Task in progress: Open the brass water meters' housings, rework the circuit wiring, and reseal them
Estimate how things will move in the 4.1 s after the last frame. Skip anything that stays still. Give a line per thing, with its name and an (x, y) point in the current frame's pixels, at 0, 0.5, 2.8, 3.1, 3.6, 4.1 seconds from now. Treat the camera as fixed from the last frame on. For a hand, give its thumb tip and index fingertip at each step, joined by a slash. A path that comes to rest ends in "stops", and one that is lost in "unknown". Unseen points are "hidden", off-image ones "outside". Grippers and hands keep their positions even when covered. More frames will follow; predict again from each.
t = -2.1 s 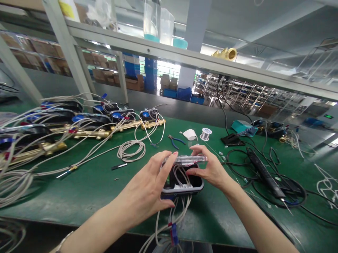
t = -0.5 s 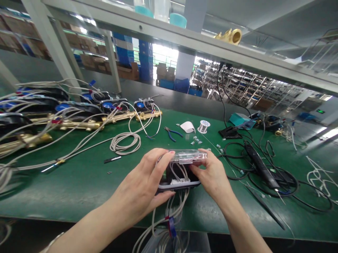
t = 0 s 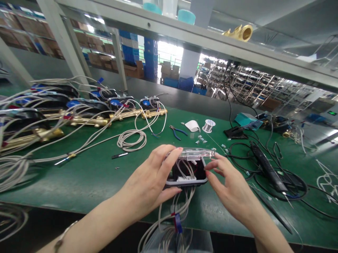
brass water meter with black housing and clear lid: (186, 171) (184, 165) (178, 210) (173, 212) (170, 208) (168, 209)
left hand: (176, 183)/(181, 150) (167, 192)/(180, 143) (178, 239)/(174, 199) (172, 219)/(167, 199) (173, 202)/(168, 180) (149, 187)/(155, 200)
right hand: (208, 172)/(203, 164) (196, 174)/(204, 141) (201, 218)/(192, 206) (206, 191)/(201, 192) (178, 174)/(174, 188) (173, 178)/(174, 191)

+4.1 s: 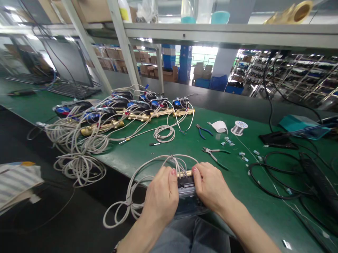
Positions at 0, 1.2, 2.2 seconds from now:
brass water meter with black housing and clear lid: (186, 192) (193, 186) (192, 184)
left hand: (173, 170)/(176, 182) (174, 165)/(176, 178) (182, 168)/(186, 177)
right hand: (193, 168)/(193, 180) (214, 171)/(202, 171) (192, 158)/(194, 171)

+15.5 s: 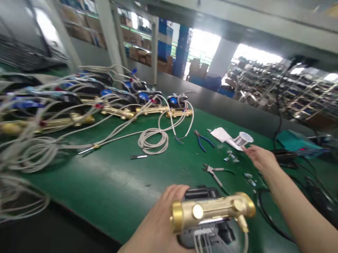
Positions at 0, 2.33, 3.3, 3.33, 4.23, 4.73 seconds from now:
small black cable clamp strip: (139, 157) (147, 236) (158, 244) (160, 251) outside (206, 242)
left hand: (192, 247)/(191, 192) outside/(141, 241) (149, 245)/(155, 245) outside outside outside/(203, 250)
right hand: (260, 134)/(256, 133) outside outside outside outside outside/(213, 251)

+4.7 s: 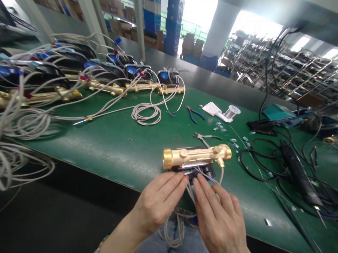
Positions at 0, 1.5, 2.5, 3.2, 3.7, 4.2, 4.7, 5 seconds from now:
small black cable clamp strip: (191, 178) (190, 177) (191, 178) (194, 177) (196, 178) (198, 179) (196, 177) (194, 177)
tiny metal screw: (129, 139) (129, 139) (129, 139) (129, 139) (126, 140) (125, 134) (197, 175) (192, 175)
left hand: (178, 194)/(188, 181) (180, 205)/(189, 190) (187, 202)/(199, 180) (197, 193)/(200, 177) unknown
right hand: (201, 203)/(196, 183) (200, 197)/(195, 183) (205, 191)/(198, 165) (165, 139)/(160, 140) (128, 140)/(128, 140) (129, 131)/(128, 134) (204, 179)/(200, 177) (197, 177)/(194, 175)

